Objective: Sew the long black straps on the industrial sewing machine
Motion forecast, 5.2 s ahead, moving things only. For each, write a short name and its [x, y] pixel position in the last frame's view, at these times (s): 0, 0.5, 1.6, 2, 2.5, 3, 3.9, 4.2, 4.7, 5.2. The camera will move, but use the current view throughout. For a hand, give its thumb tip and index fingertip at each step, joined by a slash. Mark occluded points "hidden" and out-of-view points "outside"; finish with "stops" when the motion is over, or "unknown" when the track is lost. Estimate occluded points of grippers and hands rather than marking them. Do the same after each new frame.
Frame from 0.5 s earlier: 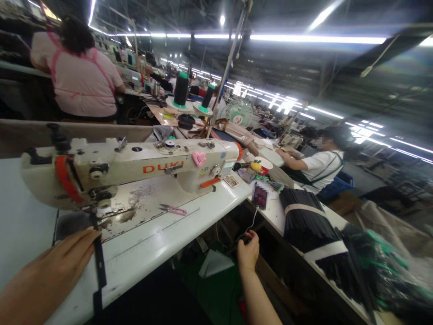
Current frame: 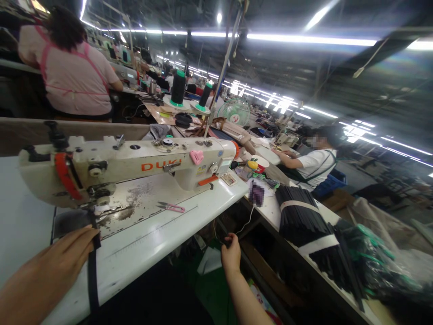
long black strap: hidden [91, 268] [103, 280] [115, 264] [103, 268] [104, 261] [114, 264] [117, 260] stops
right hand: [226, 246]/[227, 234] outside/[124, 295] outside [112, 313]/[119, 309] [108, 314]/[108, 324] [93, 316]/[97, 317] [118, 303]/[120, 298] [110, 306]/[109, 315] [110, 305]/[111, 308] [113, 304]/[114, 308]

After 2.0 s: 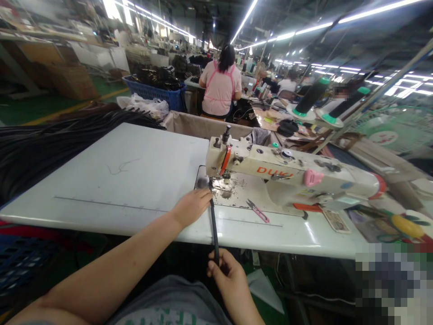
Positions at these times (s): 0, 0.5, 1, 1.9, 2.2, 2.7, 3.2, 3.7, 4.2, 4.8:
right hand: [209, 260]/[209, 260] [209, 259]/[202, 263] [205, 254]/[201, 254] [211, 256]/[210, 253] [209, 255]/[205, 258] [209, 254]/[207, 256] [210, 255]/[207, 257] [211, 269]/[205, 285] [213, 267]/[205, 283] [205, 266]/[198, 283]

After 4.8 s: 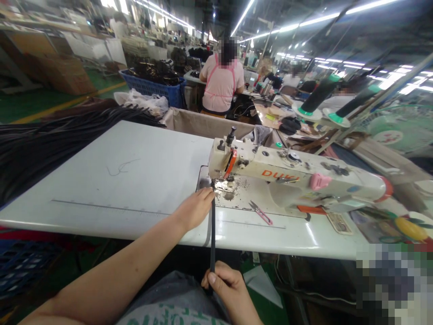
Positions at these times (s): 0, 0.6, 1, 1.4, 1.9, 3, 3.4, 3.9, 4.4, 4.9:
right hand: [208, 272]/[201, 288] [205, 269]/[202, 276] [208, 256]/[203, 261] [210, 254]/[204, 265] [206, 256]/[212, 256] [217, 258]/[218, 253] [211, 262]/[211, 257] [215, 268]/[208, 289] [210, 268]/[203, 288] [209, 270]/[202, 286]

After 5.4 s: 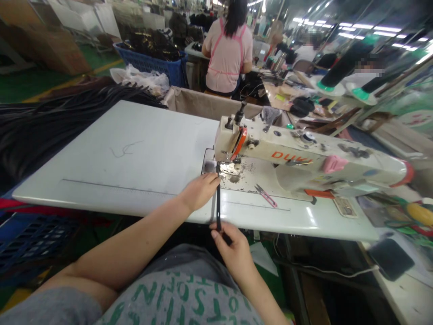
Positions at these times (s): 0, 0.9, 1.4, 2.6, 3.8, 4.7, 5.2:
left hand: [215, 185]/[219, 183] [215, 185]/[220, 183] [216, 184]/[222, 179] [213, 183]/[221, 174] [218, 190]/[223, 189] [216, 186]/[224, 184] [216, 187]/[222, 185]
right hand: [214, 232]/[210, 230] [216, 226]/[210, 235] [212, 232]/[214, 233] [216, 238]/[211, 248] stops

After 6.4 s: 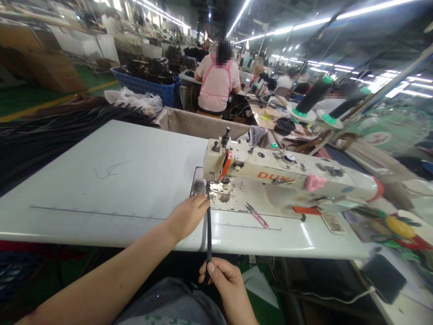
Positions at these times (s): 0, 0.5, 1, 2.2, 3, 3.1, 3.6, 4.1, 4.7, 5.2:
right hand: [207, 262]/[199, 275] [204, 267]/[198, 282] [205, 265]/[198, 273] [206, 260]/[199, 272] [205, 262]/[197, 277] [205, 262]/[198, 277] [200, 269]/[196, 285] [205, 261]/[198, 264] [205, 262]/[198, 273] [206, 262]/[199, 279]

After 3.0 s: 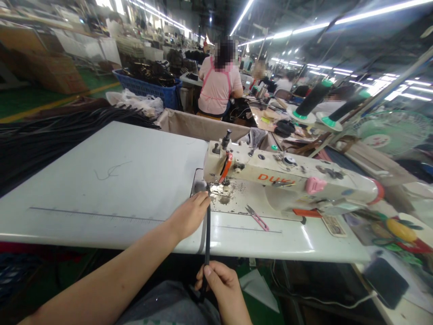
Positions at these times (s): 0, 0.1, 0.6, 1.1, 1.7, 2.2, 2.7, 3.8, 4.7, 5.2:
right hand: [205, 264]/[197, 280] [205, 264]/[197, 280] [200, 271]/[196, 288] [204, 264]/[197, 267] [205, 265]/[198, 275] [206, 265]/[199, 282] [204, 267]/[197, 285] [205, 262]/[197, 271] [206, 262]/[198, 282] [204, 265]/[197, 282]

